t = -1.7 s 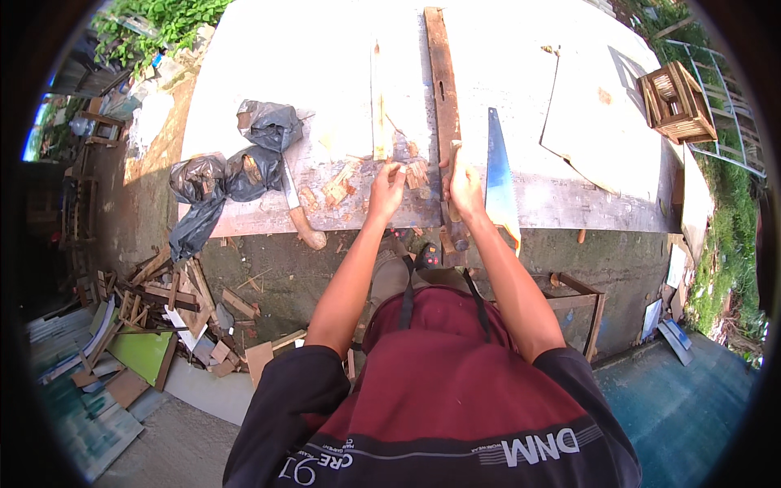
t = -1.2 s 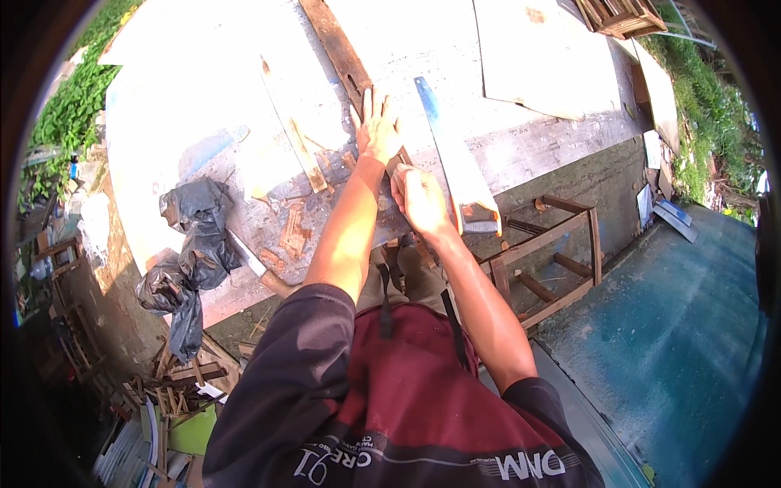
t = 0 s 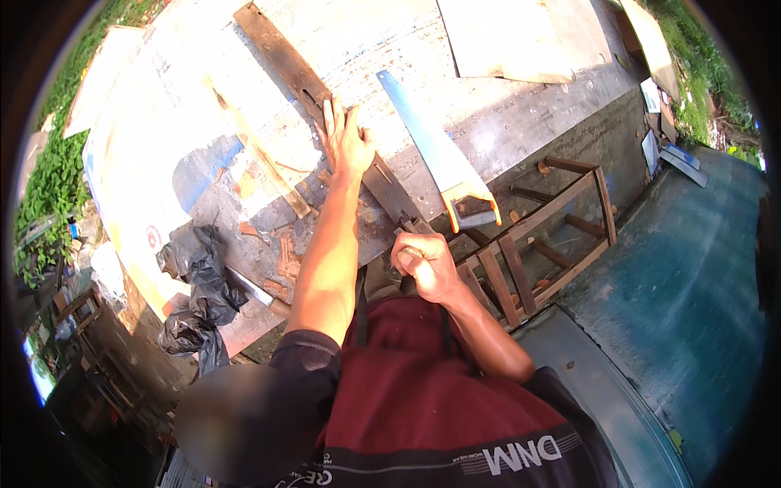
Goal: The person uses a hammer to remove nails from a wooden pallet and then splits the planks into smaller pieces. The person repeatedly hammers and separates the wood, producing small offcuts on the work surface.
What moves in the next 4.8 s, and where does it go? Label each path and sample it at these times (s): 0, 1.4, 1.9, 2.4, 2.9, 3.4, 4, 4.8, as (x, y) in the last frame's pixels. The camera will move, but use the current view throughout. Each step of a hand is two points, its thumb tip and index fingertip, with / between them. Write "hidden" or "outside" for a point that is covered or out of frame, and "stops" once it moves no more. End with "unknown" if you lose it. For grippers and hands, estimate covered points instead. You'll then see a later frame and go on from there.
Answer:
claw hammer with wooden handle: (406, 242) (515, 350) (474, 360) (466, 358) (443, 353) (399, 348) (334, 339) (459, 304)
long dark wooden plank: (327, 112) (354, 136) stops
small light-brown wood block: hidden (459, 300) (413, 305) (317, 272) (352, 262) stops
left hand: (364, 129)/(357, 106) (446, 258)/(457, 253) (406, 321)/(431, 301) (289, 309)/(317, 277) (366, 366)/(381, 338) (357, 390)/(361, 362) (301, 344)/(292, 313) (400, 264)/(382, 229)
right hand: (400, 255)/(401, 264) (544, 381)/(530, 377) (566, 377)/(543, 389) (556, 380)/(537, 395) (538, 379)/(520, 391) (470, 325)/(462, 334) (341, 365)/(352, 342) (443, 319)/(445, 325)

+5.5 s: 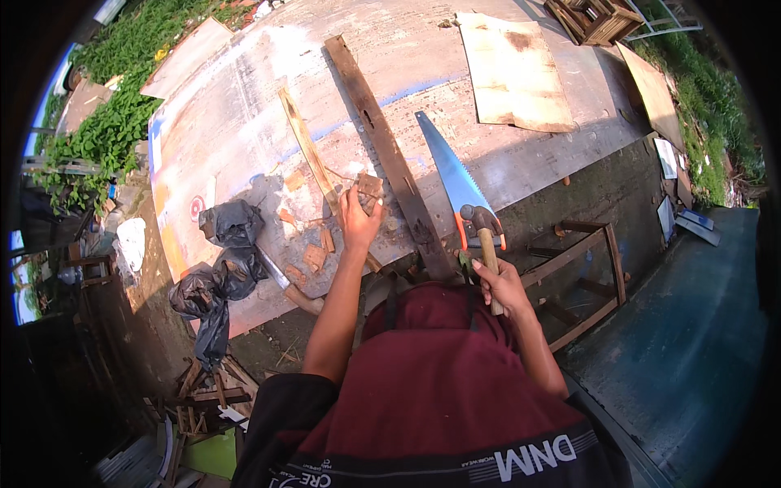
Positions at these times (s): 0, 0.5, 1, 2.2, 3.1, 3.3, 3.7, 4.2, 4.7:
claw hammer with wooden handle: (487, 248) (426, 169) (410, 171) (420, 186) (417, 186) (418, 196) (436, 223) (428, 179) (511, 248)
long dark wooden plank: (389, 152) (386, 144) (379, 141) (376, 135) (375, 137) (375, 137) (375, 137) (375, 137) (390, 154)
left hand: (381, 206)/(356, 187) (445, 246)/(415, 209) (445, 245)/(414, 209) (386, 121)/(377, 104) (390, 124)/(378, 105) (389, 124)/(377, 105) (388, 124)/(376, 106) (389, 124)/(377, 105) (380, 184)/(411, 159)
right hand: (476, 260)/(478, 271) (420, 177)/(426, 190) (410, 184)/(424, 188) (422, 203)/(434, 204) (423, 201)/(439, 207) (424, 216)/(438, 217) (433, 235)/(443, 232) (426, 194)/(438, 204) (502, 263)/(505, 275)

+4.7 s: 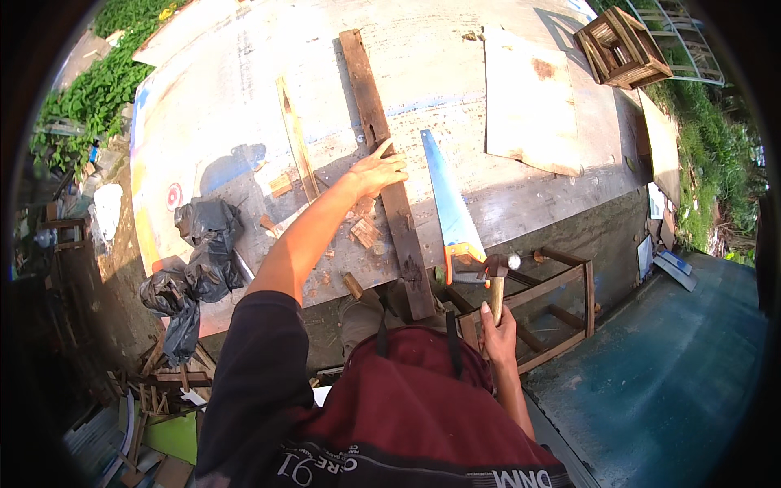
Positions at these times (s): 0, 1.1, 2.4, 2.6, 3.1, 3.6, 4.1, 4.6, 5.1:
claw hammer with wooden handle: (497, 290) (488, 297) (392, 169) (395, 149) (416, 154) (405, 194) (411, 165) (439, 171) (434, 175)
small light-brown wood block: (353, 285) (353, 285) (377, 229) (381, 214) (394, 193) (389, 201) (396, 202) stops
small dark square wood block: (354, 202) (354, 202) (354, 202) (354, 202) (354, 202) (354, 202) (363, 203) (382, 189) (398, 195)
left hand: (370, 198)/(406, 176) (371, 186)/(392, 166) (371, 231)/(368, 225) (373, 215)/(370, 209) (396, 199)/(388, 201) (399, 213)/(384, 193) (378, 213)/(356, 181) (395, 202)/(371, 175) (408, 212)/(393, 180)
right hand: (485, 305)/(486, 315) (480, 319)/(479, 315) (372, 158)/(388, 155) (385, 123)/(398, 125) (418, 139)/(422, 138) (406, 208)/(401, 195) (415, 178)/(418, 173) (451, 179)/(454, 175) (441, 183)/(445, 177)

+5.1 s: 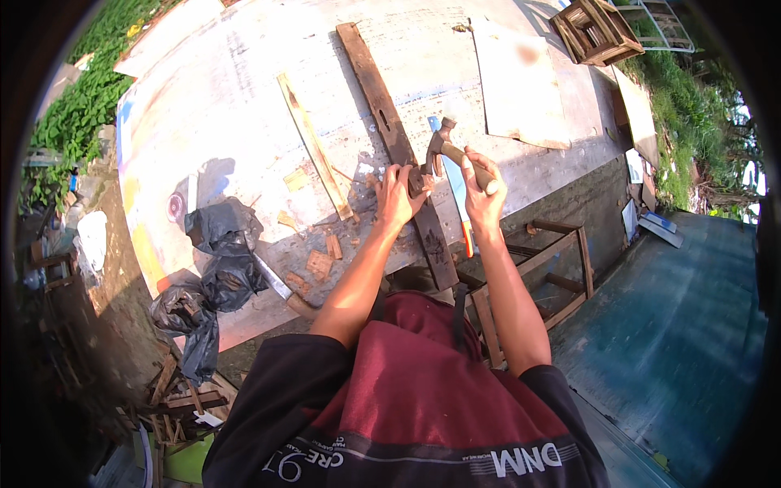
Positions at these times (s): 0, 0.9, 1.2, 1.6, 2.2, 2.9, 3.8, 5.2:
claw hammer with wooden handle: (458, 156) (466, 168) (466, 174) (469, 176) (446, 166) (439, 194) (441, 198) (440, 182)
small light-brown wood block: (426, 182) (426, 182) (419, 185) (400, 155) (420, 176) (417, 176) (417, 178) (421, 165)
small dark square wood block: (415, 179) (405, 163) (415, 158) stops
left hand: (425, 195)/(408, 166) (408, 190)/(402, 158) (414, 204)/(414, 172) (406, 174)/(388, 148) (421, 191)/(413, 161) (410, 193)/(404, 160) (408, 197)/(407, 163) (393, 114)/(361, 90)
right hand: (465, 163)/(467, 158) (474, 176)/(477, 169) (474, 182)/(477, 175) (477, 186)/(481, 178) (449, 179)/(452, 169) (430, 226)/(436, 209) (428, 246)/(438, 232) (447, 222)/(450, 226)

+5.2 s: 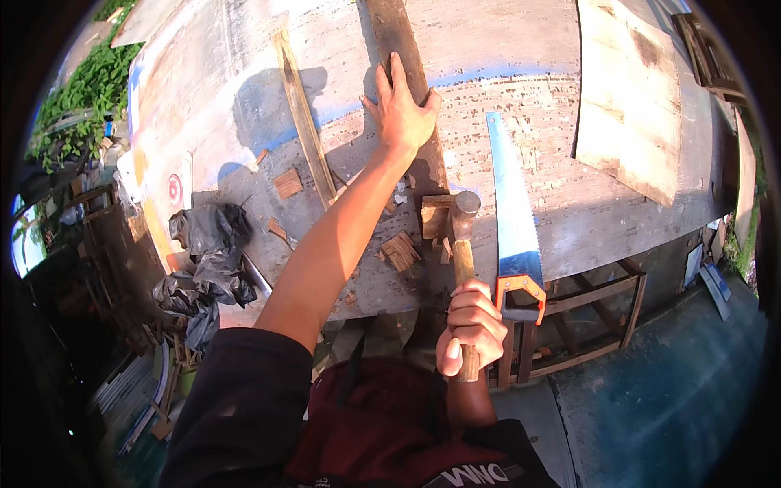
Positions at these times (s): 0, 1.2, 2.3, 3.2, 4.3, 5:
claw hammer with wooden handle: (464, 259) (480, 252) (459, 252) (479, 263) (496, 264) (499, 143)
left hand: (437, 95)/(389, 55) (447, 96)/(400, 56) (458, 99)/(410, 56) (446, 101)/(404, 59) (459, 40)/outside (462, 43)/outside
right hand: (444, 343)/(454, 335) (449, 373)/(457, 352) (478, 347)/(468, 349) (478, 326)/(455, 340) (566, 361)/(528, 352) (503, 196)/(490, 190)

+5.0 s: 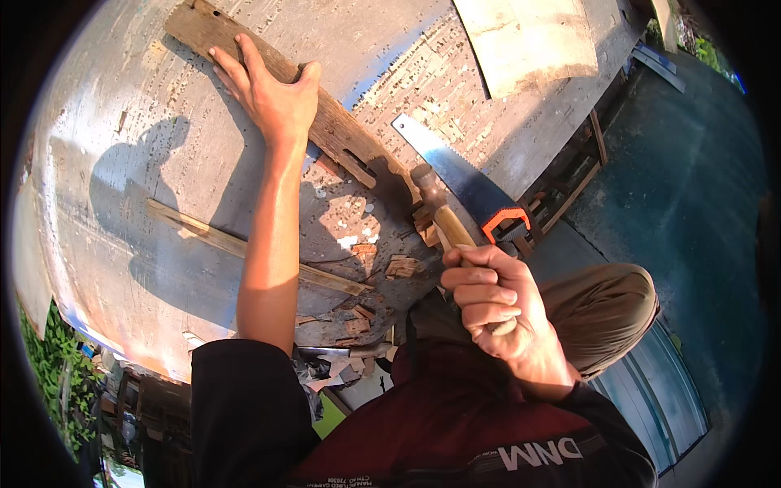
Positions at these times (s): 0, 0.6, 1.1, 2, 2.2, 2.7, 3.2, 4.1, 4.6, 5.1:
claw hammer with wooden handle: (451, 226) (528, 274) (497, 317) (412, 273) (397, 261) (401, 272) stops
long dark wooden plank: (366, 159) (366, 159) (366, 159) (366, 159) (366, 159) (366, 159) (366, 159) (379, 180) stops
thin pale wooden strip: (250, 246) (250, 246) (250, 246) (250, 246) (250, 246) (270, 265) (457, 315) (464, 243) (450, 229) (448, 235)
left hand: (307, 69)/(236, 41) (296, 64)/(232, 40) (334, 81)/(288, 51) (354, 260)/(303, 261) (353, 258)/(301, 257) (341, 265)/(321, 267) (473, 329)/(453, 322) (451, 240)/(428, 238) (453, 241)/(430, 237) (463, 242)/(429, 238)
right hand: (471, 240)/(462, 250) (515, 298)/(511, 297) (478, 341)/(479, 331) (416, 275)/(419, 263) (403, 262)/(407, 240) (442, 295)/(443, 279) (449, 305)/(435, 302) (487, 260)/(481, 249) (475, 259)/(478, 250) (477, 259)/(479, 249)

